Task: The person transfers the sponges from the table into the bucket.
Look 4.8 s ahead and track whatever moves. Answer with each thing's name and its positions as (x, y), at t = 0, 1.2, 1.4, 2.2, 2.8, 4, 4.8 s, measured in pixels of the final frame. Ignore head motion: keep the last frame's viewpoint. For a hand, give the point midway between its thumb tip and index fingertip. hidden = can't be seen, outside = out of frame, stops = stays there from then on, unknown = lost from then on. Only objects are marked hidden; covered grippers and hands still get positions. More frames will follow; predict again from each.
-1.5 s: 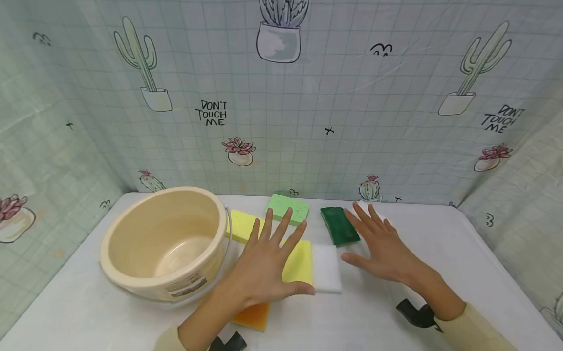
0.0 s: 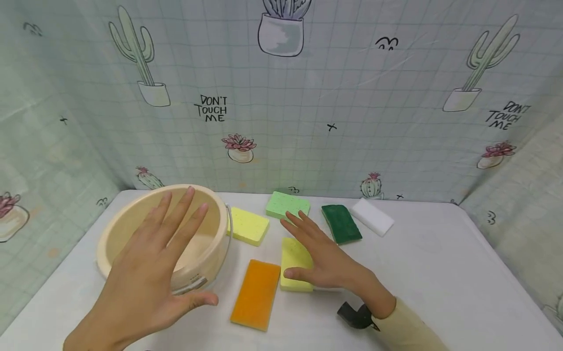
left hand: (208, 252) (120, 211) (119, 213) (123, 222) (123, 220) (123, 220) (118, 220)
right hand: (280, 247) (257, 278) (259, 290) (257, 291) (253, 289) (257, 278) (258, 281)

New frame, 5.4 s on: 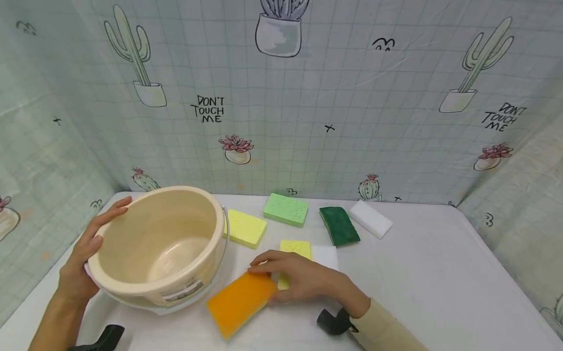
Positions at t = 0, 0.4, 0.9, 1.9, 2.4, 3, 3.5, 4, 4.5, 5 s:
orange sponge: (242, 302) (246, 290) (244, 271) (212, 253) (173, 239) (162, 227) (153, 231) (150, 234) stops
right hand: (256, 289) (263, 278) (263, 258) (237, 241) (199, 230) (180, 224) (170, 231) (169, 236) (167, 242) (168, 243)

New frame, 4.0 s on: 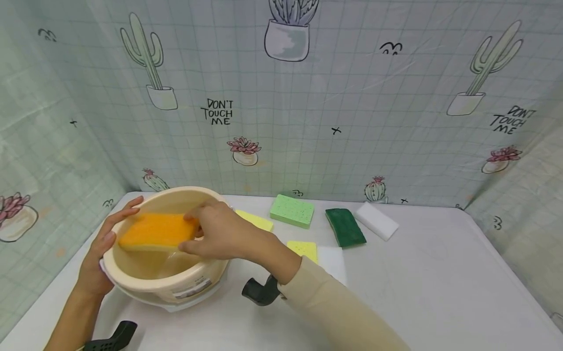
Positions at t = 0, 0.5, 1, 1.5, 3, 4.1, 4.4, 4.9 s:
orange sponge: (161, 233) (160, 234) (161, 235) (179, 264) stops
yellow sponge: (304, 253) (304, 253) (304, 253) (304, 253) (304, 253) (304, 253) (292, 269) (288, 270)
right hand: (180, 235) (178, 241) (179, 242) (182, 243) (270, 233) (305, 253) (303, 256) (297, 261)

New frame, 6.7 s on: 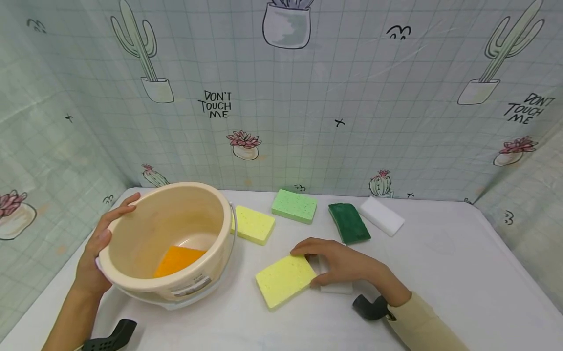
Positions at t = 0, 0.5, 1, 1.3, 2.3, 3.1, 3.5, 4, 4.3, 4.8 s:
yellow sponge: (286, 280) (286, 271) (289, 257) (282, 244) (234, 218) (184, 220) (171, 225) (164, 230) (161, 231) (154, 238)
right hand: (299, 271) (301, 263) (307, 252) (302, 243) (258, 221) (210, 222) (194, 226) (183, 232) (179, 232) (169, 239)

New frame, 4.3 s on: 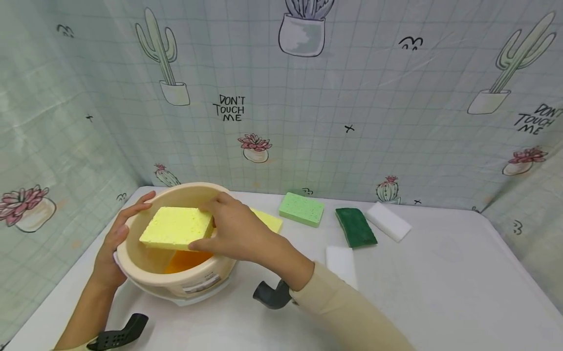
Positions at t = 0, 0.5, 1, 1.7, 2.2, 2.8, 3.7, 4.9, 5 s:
yellow sponge: (177, 228) (170, 235) (171, 239) (174, 244) (187, 257) stops
right hand: (193, 230) (183, 236) (188, 232) (190, 231) (188, 230) (235, 203) (266, 221) (270, 230) (270, 230)

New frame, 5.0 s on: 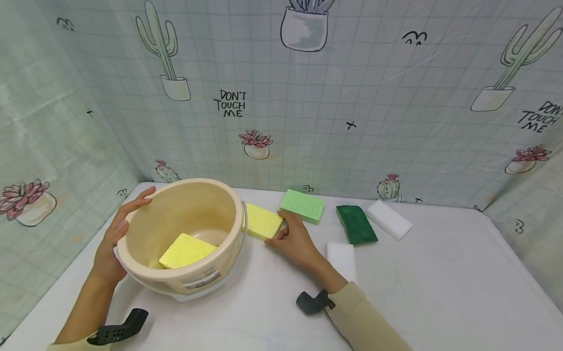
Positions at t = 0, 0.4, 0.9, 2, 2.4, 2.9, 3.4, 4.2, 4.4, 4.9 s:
yellow sponge: (261, 221) (262, 221) (263, 220) (265, 216) (267, 203) (265, 183) (237, 174) (182, 202) (178, 210) (167, 224)
right hand: (270, 227) (270, 226) (271, 227) (274, 222) (281, 212) (284, 197) (264, 190) (213, 207) (205, 212) (194, 221)

